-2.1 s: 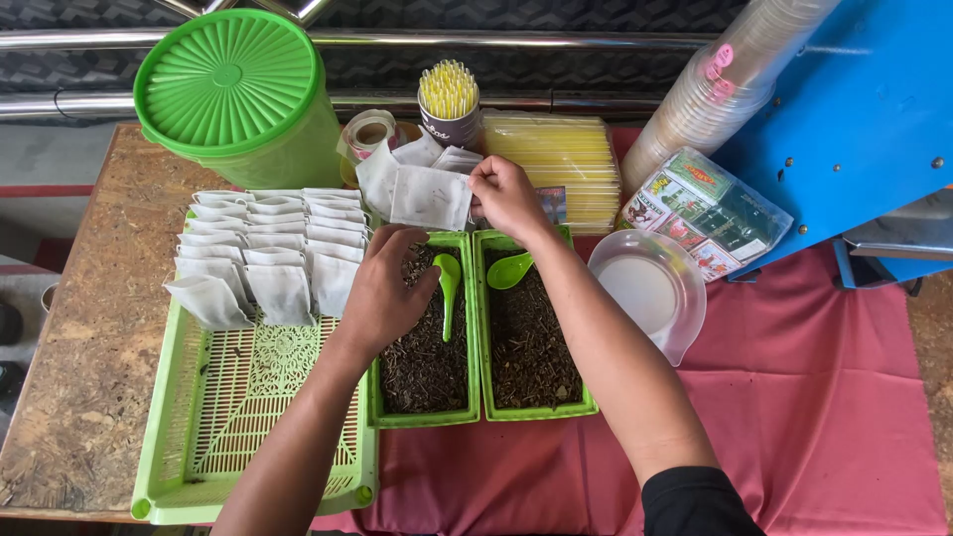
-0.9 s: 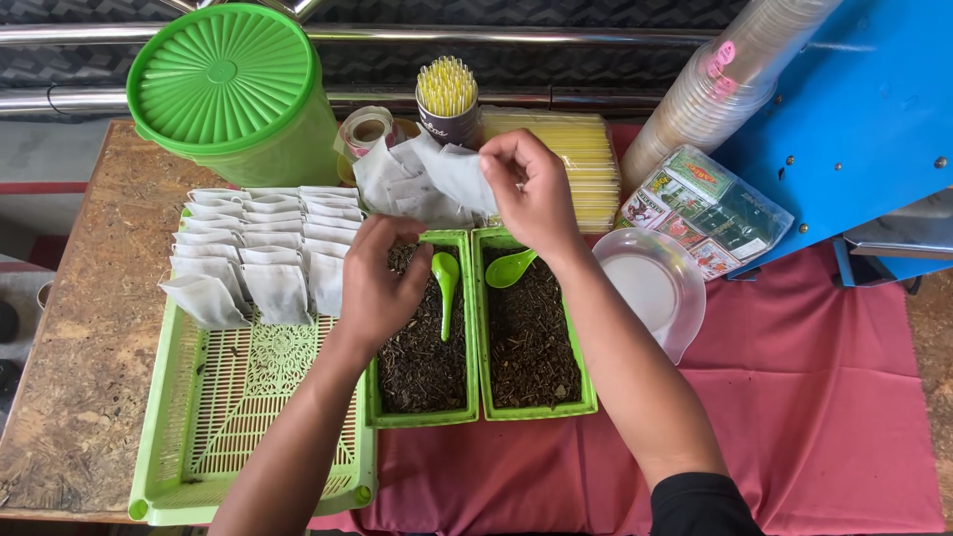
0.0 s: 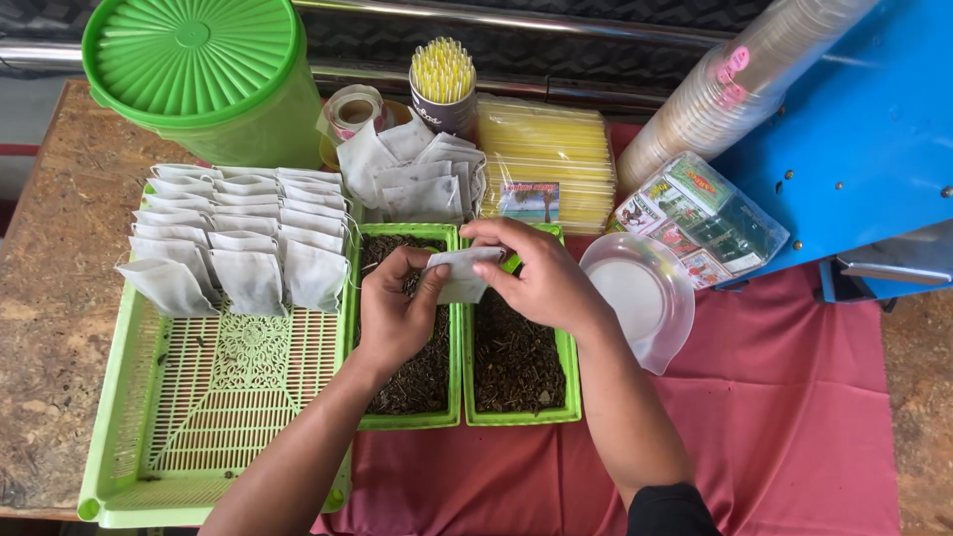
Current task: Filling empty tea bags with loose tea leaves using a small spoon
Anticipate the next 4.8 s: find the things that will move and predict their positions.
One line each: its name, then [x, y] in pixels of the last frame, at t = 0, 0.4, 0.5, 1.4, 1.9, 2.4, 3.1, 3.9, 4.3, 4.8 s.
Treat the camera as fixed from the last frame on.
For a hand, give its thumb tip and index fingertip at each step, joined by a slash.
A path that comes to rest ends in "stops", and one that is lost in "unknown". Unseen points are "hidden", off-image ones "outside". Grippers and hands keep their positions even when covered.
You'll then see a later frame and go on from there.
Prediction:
left hand: [440, 265]/[441, 267] [444, 268]/[445, 273] [445, 271]/[447, 275] [439, 270]/[438, 270] [435, 271]/[434, 281] [438, 274]/[438, 269] [420, 267]/[424, 275] [413, 266]/[421, 272] [425, 273]/[429, 278] [433, 279]/[443, 277]
right hand: [479, 266]/[459, 233] [475, 270]/[461, 256] [469, 274]/[453, 253] [469, 269]/[462, 257] [463, 269]/[461, 263] [470, 267]/[483, 272] [452, 276]/[461, 282] [461, 269]/[453, 242] [460, 274]/[452, 262] [458, 276]/[453, 262]

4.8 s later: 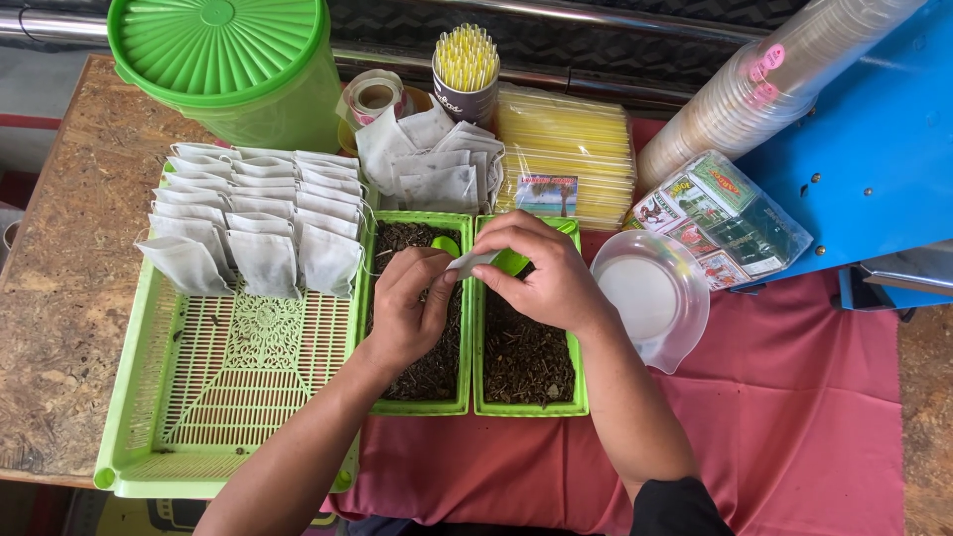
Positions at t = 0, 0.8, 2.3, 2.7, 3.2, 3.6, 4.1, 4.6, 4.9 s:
left hand: [449, 269]/[458, 268] [440, 263]/[457, 259] [453, 260]/[462, 271] [463, 270]/[468, 270] [470, 277]/[469, 283] [453, 270]/[453, 279] [458, 274]/[460, 284] [459, 285]/[438, 239] [480, 298]/[453, 229]
right hand: [474, 267]/[469, 253] [477, 267]/[471, 257] [461, 292]/[465, 282] [470, 280]/[473, 280] [481, 277]/[485, 283] [483, 268]/[484, 270] [473, 282]/[476, 297] [488, 280]/[462, 274] [496, 296]/[463, 263]

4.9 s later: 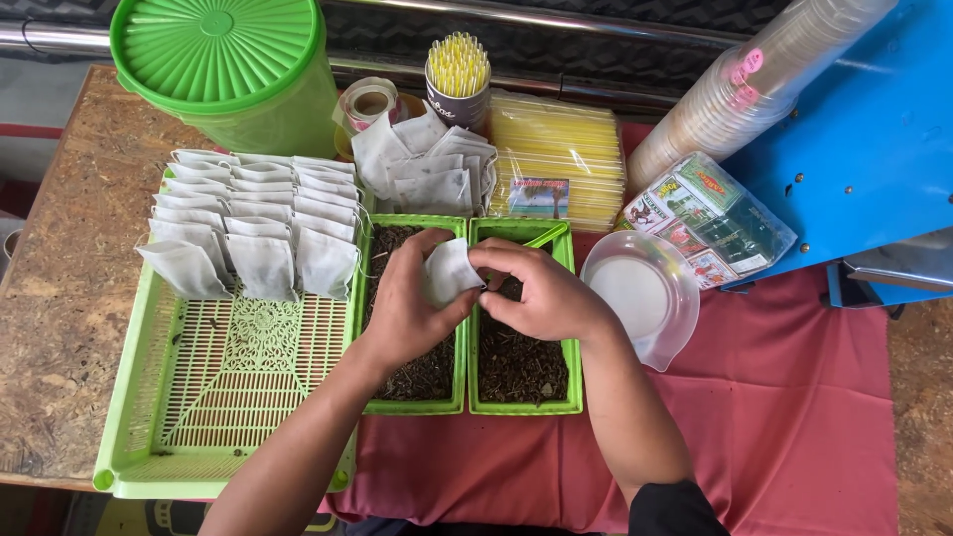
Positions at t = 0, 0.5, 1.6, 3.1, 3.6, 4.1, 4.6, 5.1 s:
white empty tea bag: [451, 271] [462, 284] [464, 282] [462, 288] [457, 300] [457, 304] [453, 281] [469, 294]
green plastic spoon: [539, 240] [539, 240] [539, 240] [539, 240] [539, 240] [539, 240] [539, 240] [503, 265]
left hand: [472, 298]/[444, 230] [478, 315]/[461, 227] [478, 313]/[458, 230] [462, 314]/[473, 263] [480, 323]/[482, 266] [463, 320]/[479, 280] [455, 303]/[456, 275] [475, 319]/[479, 288]
right hand: [487, 294]/[455, 263] [464, 311]/[453, 301] [468, 299]/[470, 307] [492, 302]/[463, 289] [476, 311]/[451, 317] [467, 334]/[452, 315] [496, 278]/[479, 269] [523, 264]/[518, 262]

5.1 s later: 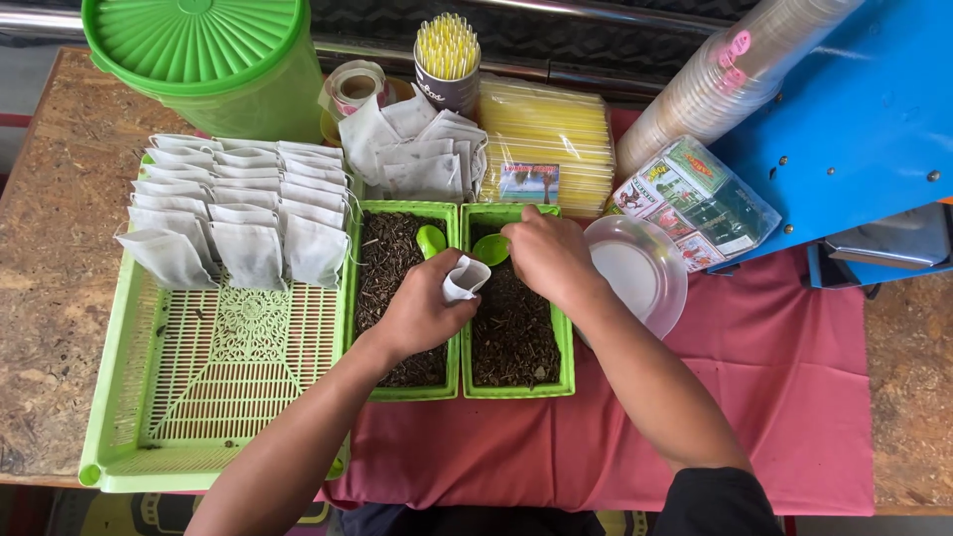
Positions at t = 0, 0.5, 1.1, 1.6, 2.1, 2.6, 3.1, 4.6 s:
white empty tea bag: [465, 278] [483, 303] [481, 297] stops
green plastic spoon: [500, 246] [493, 254] [517, 241] [513, 239] [527, 242] [530, 237] [518, 226] [513, 267]
left hand: [470, 303]/[475, 272] [478, 321]/[490, 291] [482, 321]/[485, 293] [482, 315]/[483, 287] stops
right hand: [517, 248]/[512, 246] [508, 235]/[510, 235] [541, 236]/[538, 227] [527, 244]/[521, 232] [534, 255]/[528, 241] [540, 247]/[529, 234] [526, 245]/[523, 231] [521, 267]/[511, 262]

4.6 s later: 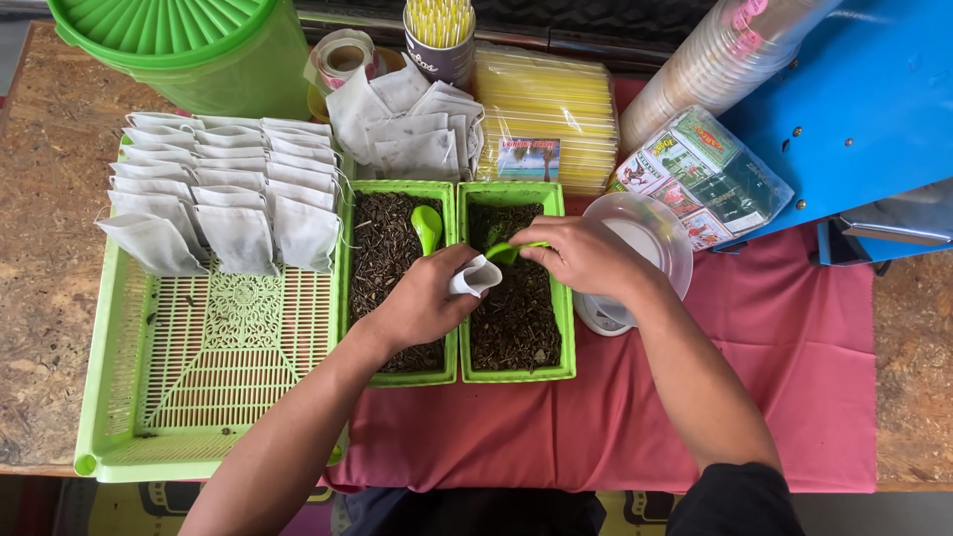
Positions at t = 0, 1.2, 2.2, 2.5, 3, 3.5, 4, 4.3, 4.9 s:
white empty tea bag: [475, 277] [472, 272] [466, 270] [466, 269] [467, 270] [468, 269] [455, 257] [442, 236] [453, 236]
green plastic spoon: [511, 250] [502, 256] [538, 212] [540, 209] [540, 205] [544, 201] [546, 202] [550, 203] [557, 185]
left hand: [474, 295]/[481, 272] [478, 291]/[478, 269] [473, 286]/[470, 273] [475, 286]/[470, 272] [477, 288]/[472, 271] [475, 291]/[475, 272] [472, 274]/[468, 259] [461, 249]/[455, 239] [475, 260]/[461, 235]
right hand: [520, 248]/[510, 243] [486, 244]/[504, 265] [551, 171]/[546, 192] [557, 166]/[552, 184] [558, 159]/[552, 180] [567, 155]/[559, 177] [571, 153]/[562, 172] [573, 156]/[563, 177] [592, 133]/[573, 154]

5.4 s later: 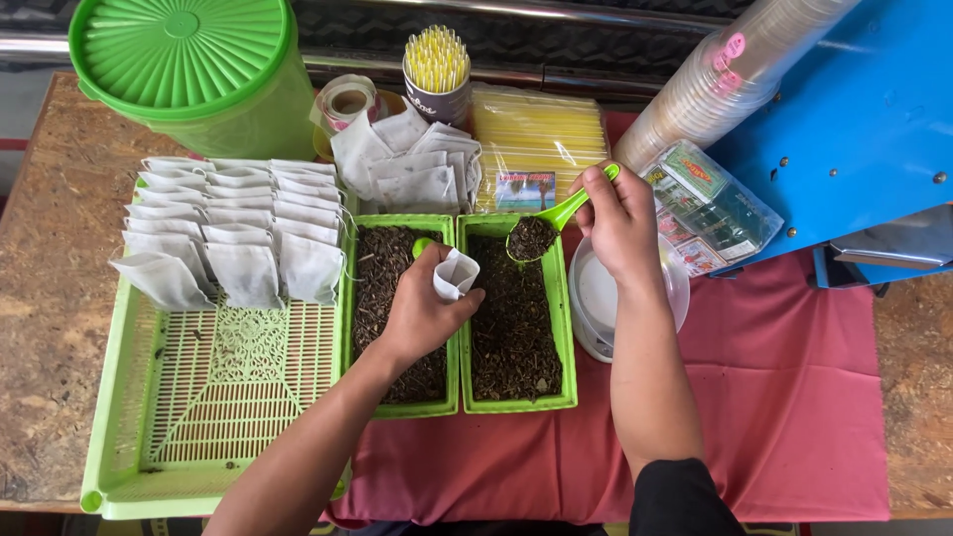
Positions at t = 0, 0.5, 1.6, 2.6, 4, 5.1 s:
white empty tea bag: [456, 275] [461, 280] [475, 277] [447, 275] [444, 272] [453, 278]
left hand: [479, 296]/[460, 269] [483, 300]/[464, 275] [499, 294]/[482, 275] [471, 281]/[456, 280] [469, 280]/[450, 275] [476, 286]/[456, 271]

